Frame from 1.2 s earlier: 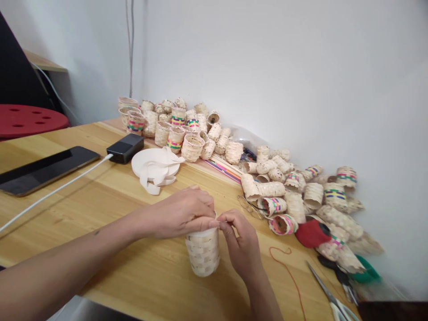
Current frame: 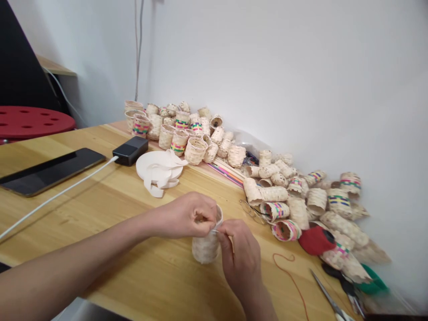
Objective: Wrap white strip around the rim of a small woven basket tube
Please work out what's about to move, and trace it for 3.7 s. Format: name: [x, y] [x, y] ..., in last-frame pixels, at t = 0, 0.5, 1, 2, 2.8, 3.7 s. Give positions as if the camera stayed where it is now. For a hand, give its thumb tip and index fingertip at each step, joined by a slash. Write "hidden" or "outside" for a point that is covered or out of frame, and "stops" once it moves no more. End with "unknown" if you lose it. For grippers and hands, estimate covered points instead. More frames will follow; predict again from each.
small plain woven basket tube: [206, 243] [206, 241] [205, 244] [211, 221] [212, 222] [212, 225]
white rim strip: [213, 231] [216, 229] [215, 232] [219, 208] stops
needle with red thread: [289, 274] [289, 274] [289, 274] [289, 274] [313, 301] [252, 241]
left hand: [210, 227]/[199, 231] [208, 229]/[198, 235] [223, 240]/[216, 244] [216, 208]/[210, 210] [217, 213]/[211, 213] [218, 210]/[214, 215]
right hand: [223, 233]/[216, 237] [221, 229]/[219, 213] [224, 231]/[225, 236] [330, 255]/[316, 242] [288, 254]/[292, 259] [255, 230]/[247, 230]

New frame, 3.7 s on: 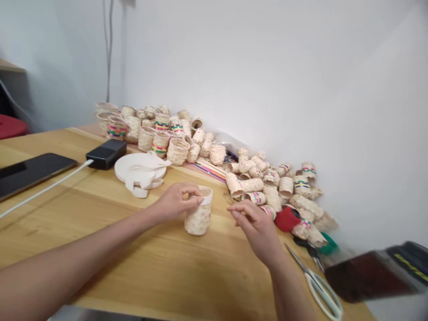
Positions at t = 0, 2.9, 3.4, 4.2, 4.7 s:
small plain woven basket tube: [199, 213] [199, 216] [199, 204] [199, 200] [198, 182]
white rim strip: [205, 199] [206, 199] [202, 188] stops
needle with red thread: [231, 210] hidden [210, 197] [210, 198] [252, 250]
left hand: [203, 199]/[200, 205] [205, 197]/[207, 198] [200, 189]/[198, 196] [202, 192]/[202, 199] [202, 193]/[201, 199]

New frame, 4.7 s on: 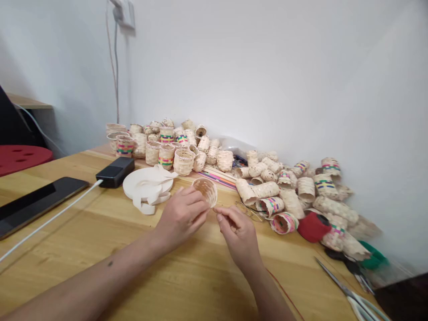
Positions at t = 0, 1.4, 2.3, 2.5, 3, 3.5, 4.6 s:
small plain woven basket tube: [204, 194] [210, 203] [214, 257] [211, 256] [200, 269] [198, 261] [201, 246]
white rim strip: [211, 203] [217, 210] [224, 244] [221, 240] [209, 233] [207, 226] [210, 217]
needle with red thread: [274, 278] [290, 287] [236, 265] [244, 262] [232, 258] [217, 254] [216, 236]
left hand: [209, 207]/[209, 214] [216, 221]/[216, 225] [216, 247]/[215, 253] [214, 241]/[214, 248] [195, 230]/[197, 236] [195, 223]/[196, 230] [203, 215]/[203, 219]
right hand: [220, 215]/[212, 212] [220, 216]/[219, 218] [287, 179]/[295, 189] [339, 185]/[343, 190] unknown

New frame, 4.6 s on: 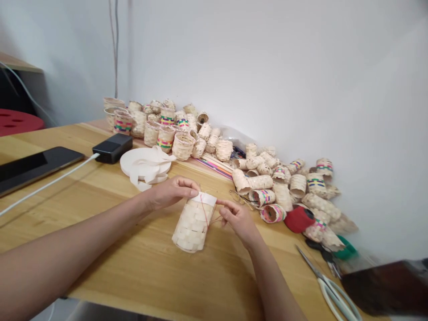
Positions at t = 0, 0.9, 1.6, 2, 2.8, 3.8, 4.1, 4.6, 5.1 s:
small plain woven basket tube: [194, 224] [193, 237] [174, 228] [184, 225] [202, 212] [211, 196] [211, 196] [209, 199] [206, 211]
white rim strip: [205, 199] [207, 212] [191, 192] [198, 200] [208, 205] [206, 200] [205, 200] [207, 202] [208, 211]
needle with red thread: [208, 218] [231, 208] [249, 207] [248, 212] [237, 201] [233, 197] [232, 197] [232, 198] [219, 224]
left hand: [199, 195]/[198, 200] [200, 207]/[200, 211] [177, 185]/[179, 191] [190, 196]/[192, 200] [209, 216]/[217, 185] [209, 206]/[220, 183] [209, 207]/[220, 184] [208, 217]/[219, 186] [210, 223]/[220, 196]
right hand: [217, 209]/[213, 202] [249, 193]/[251, 203] [273, 200]/[272, 207] [267, 194]/[274, 188] [221, 211]/[217, 214] [231, 211]/[221, 212] [230, 210]/[221, 211] [228, 212]/[220, 216] [222, 217]/[215, 223]

